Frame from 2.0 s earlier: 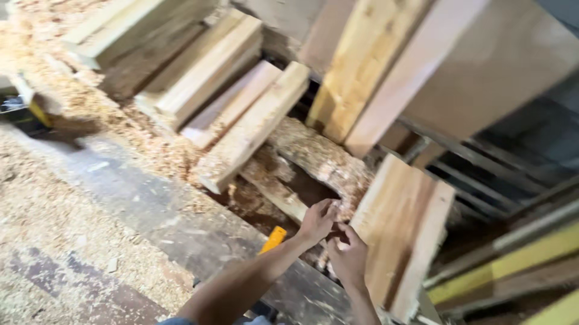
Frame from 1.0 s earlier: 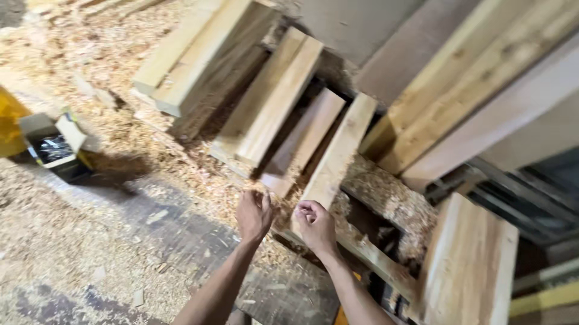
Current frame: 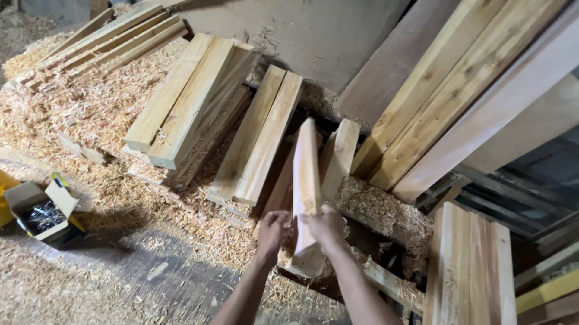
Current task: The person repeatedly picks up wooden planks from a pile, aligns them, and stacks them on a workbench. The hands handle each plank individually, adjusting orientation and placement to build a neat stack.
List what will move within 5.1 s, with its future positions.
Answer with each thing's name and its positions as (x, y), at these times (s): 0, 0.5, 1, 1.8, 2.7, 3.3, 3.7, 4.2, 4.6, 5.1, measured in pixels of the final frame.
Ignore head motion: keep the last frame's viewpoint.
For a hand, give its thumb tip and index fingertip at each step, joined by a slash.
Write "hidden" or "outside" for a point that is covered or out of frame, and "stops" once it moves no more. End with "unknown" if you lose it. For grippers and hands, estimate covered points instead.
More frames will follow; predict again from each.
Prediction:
pale pink wide plank: (308, 185) (326, 197) (413, 244) (494, 282) (471, 286) (469, 284) (484, 286) (485, 284) (465, 272) (451, 269)
yellowish plank dusted with sawdust: (454, 269) (454, 269) (454, 269) (454, 269) (454, 269) (451, 274) (434, 262) (426, 260) (415, 250) (412, 248)
left hand: (285, 215)/(287, 215) (322, 224)/(313, 198) (406, 276)/(403, 241) (472, 310)/(457, 279) (468, 313)/(448, 270) (457, 297)/(425, 265) (429, 282)/(413, 271) (421, 284)/(412, 277) (410, 273)/(400, 264) (407, 274)/(396, 263)
right hand: (304, 218)/(311, 214) (323, 247)/(347, 235) (391, 303)/(426, 276) outside/(501, 319) outside/(497, 319) (476, 322)/(494, 315) (479, 320)/(504, 308) (452, 309)/(484, 298) (440, 302)/(466, 283) (427, 302)/(441, 285)

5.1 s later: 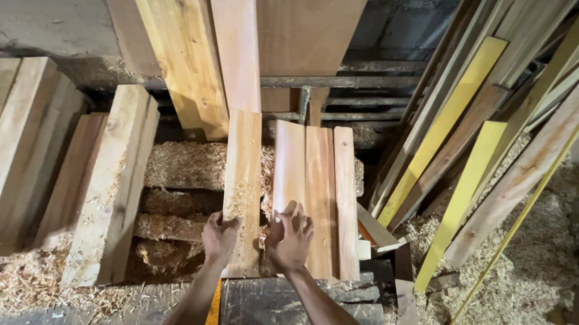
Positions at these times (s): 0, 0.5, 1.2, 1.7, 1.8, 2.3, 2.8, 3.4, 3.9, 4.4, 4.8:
pale pink wide plank: (289, 194) (267, 211) (267, 211) (267, 211) (267, 211) (267, 211) (267, 211) (267, 211) (267, 211) (267, 211) hidden
yellowish plank dusted with sawdust: (242, 192) (268, 195) (289, 197) (289, 197) (289, 196) (291, 197) (288, 194) hidden hidden hidden hidden
orange-grained wide plank: (319, 200) (319, 200) (319, 200) (319, 200) (319, 200) (321, 198) (324, 199) (304, 194) (304, 193) (294, 200) (294, 201)
left hand: (238, 222)/(228, 216) (260, 222)/(257, 218) (280, 216)/(267, 194) (275, 224)/(270, 195) (274, 220)/(270, 193) (289, 236)/(266, 217) (279, 235)/(266, 209) (289, 212)/(274, 198) (299, 210)/(274, 186) (289, 204)/(275, 178) (287, 205)/(276, 176)
right hand: (269, 239)/(278, 216) (314, 235)/(317, 220) (295, 262)/(307, 237) (292, 268)/(296, 237) (292, 272)/(298, 239) (326, 271)/(316, 241) (319, 268)/(326, 243) (309, 266)/(287, 243) (304, 223)/(326, 207) (295, 227)/(315, 206) (302, 241)/(314, 209)

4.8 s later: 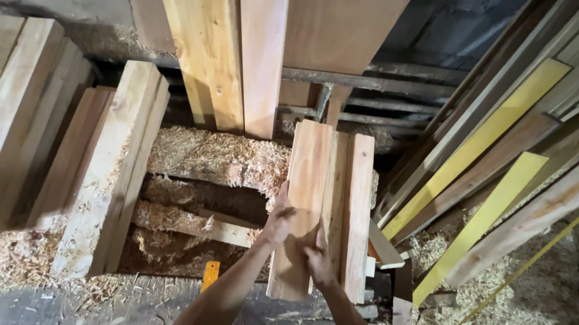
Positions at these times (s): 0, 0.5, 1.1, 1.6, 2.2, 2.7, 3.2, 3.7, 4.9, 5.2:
narrow pink wooden batten: (358, 217) (358, 217) (356, 210) (334, 214) (346, 216) (354, 215) stops
yellowish knotty wooden batten: (336, 199) (336, 199) (336, 199) (336, 199) (336, 199) (336, 199) (336, 199) (335, 216) (335, 212) (333, 208)
left hand: (294, 212)/(285, 179) (296, 209)/(288, 179) (294, 208)/(286, 180) (296, 206)/(288, 179) (297, 215)/(295, 179) (295, 210)/(290, 174) (295, 203)/(287, 174) (300, 221)/(279, 206) (297, 238)/(281, 218) (302, 219)/(285, 190)
right hand: (305, 251)/(321, 218) (317, 238)/(327, 211) (346, 225)/(368, 212) (324, 222)/(346, 209) (334, 221)/(357, 212) (342, 219)/(364, 209) (342, 221)/(369, 210) (323, 268)/(322, 268) (322, 268)/(313, 267) (326, 259)/(322, 268)

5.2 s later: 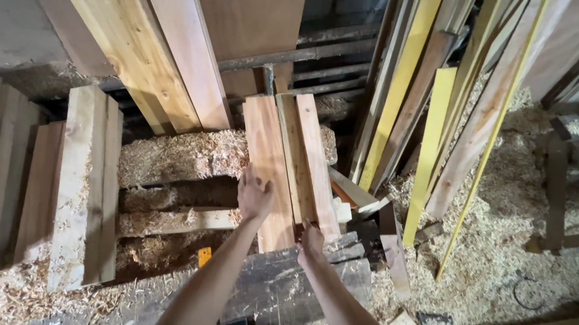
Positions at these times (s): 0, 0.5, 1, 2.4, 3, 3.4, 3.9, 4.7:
yellowish knotty wooden batten: (296, 164) (295, 163) (296, 164) (317, 171) (321, 162) stops
left hand: (271, 181)/(248, 161) (299, 168)/(298, 151) (284, 183)/(304, 171) (338, 200)/(291, 163) (344, 192)/(309, 162) (337, 186)/(302, 166) (313, 190)/(297, 173) (312, 188)/(299, 175)
right hand: (305, 213)/(304, 222) (304, 220)/(297, 230) (302, 223)/(308, 241) (319, 235)/(317, 225) (327, 224)/(332, 215) (354, 234)/(349, 225) (302, 222)/(297, 224) (299, 241)/(317, 228)

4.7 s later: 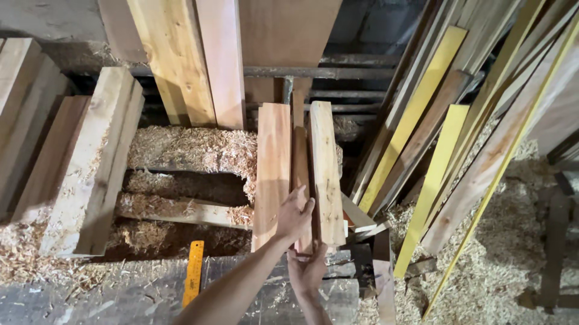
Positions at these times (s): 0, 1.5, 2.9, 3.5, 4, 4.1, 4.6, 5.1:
orange-grained wide plank: (272, 176) (272, 176) (272, 176) (272, 176) (272, 176) (272, 176) (273, 178) (285, 179)
yellowish knotty wooden batten: (327, 173) hidden (316, 167) (315, 170) (314, 153) stops
reddish wooden batten: (302, 173) (329, 172) (331, 172) (330, 174) (330, 165) stops
left hand: (313, 201)/(302, 186) (344, 195)/(315, 157) (328, 180)/(318, 163) (327, 172)/(312, 159) (277, 146)/(267, 132) (263, 148)/(249, 139) (265, 159)/(282, 162) (273, 165)/(288, 166)
right hand: (292, 251)/(311, 241) (335, 238)/(342, 224) (342, 164)/(328, 161) (338, 164)/(325, 165) (312, 168)/(309, 161) (286, 177)/(291, 158) (266, 202)/(273, 164) (280, 202)/(283, 164)

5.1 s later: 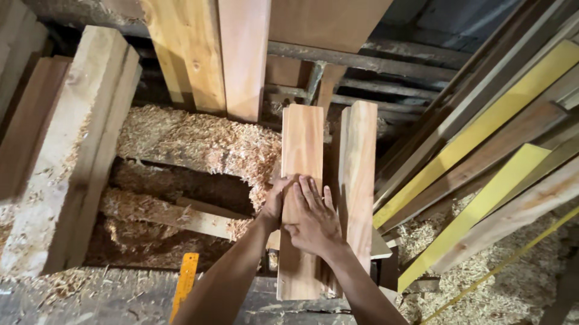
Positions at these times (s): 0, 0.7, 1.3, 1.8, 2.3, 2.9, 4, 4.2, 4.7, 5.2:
pale pink wide plank: (279, 203) (295, 193) (296, 200) (294, 193) stops
orange-grained wide plank: (301, 200) (318, 201) (320, 198) (325, 188) stops
reddish wooden batten: (360, 194) (361, 199) (359, 193) (360, 181) stops
orange try square with black handle: (184, 289) (184, 289) (184, 289) (184, 289) (181, 303) (135, 297) outside outside outside outside
pale wooden beam dusted with sawdust: (61, 149) (61, 149) (61, 149) (61, 149) (61, 149) (61, 149) (61, 149) (61, 149) (68, 123) (31, 164)
pale wooden beam with dark stain: hidden hidden hidden hidden hidden hidden hidden hidden (43, 130) (70, 156)
left hand: (289, 178)/(305, 178) (310, 169)/(306, 155) (316, 171)/(302, 150) (255, 202)/(265, 193) (97, 214)/(109, 197) (42, 239)/(52, 229) outside outside (25, 212)/(40, 192) (40, 196)/(66, 185)
right hand: (291, 226)/(301, 182) (324, 189)/(337, 162) (360, 186)/(363, 177) (268, 223)/(265, 211) (175, 269)/(199, 239) (152, 243)/(150, 241) (28, 232)/(33, 235) (38, 221)/(43, 220) (50, 205)/(101, 180) (45, 213)/(49, 194)

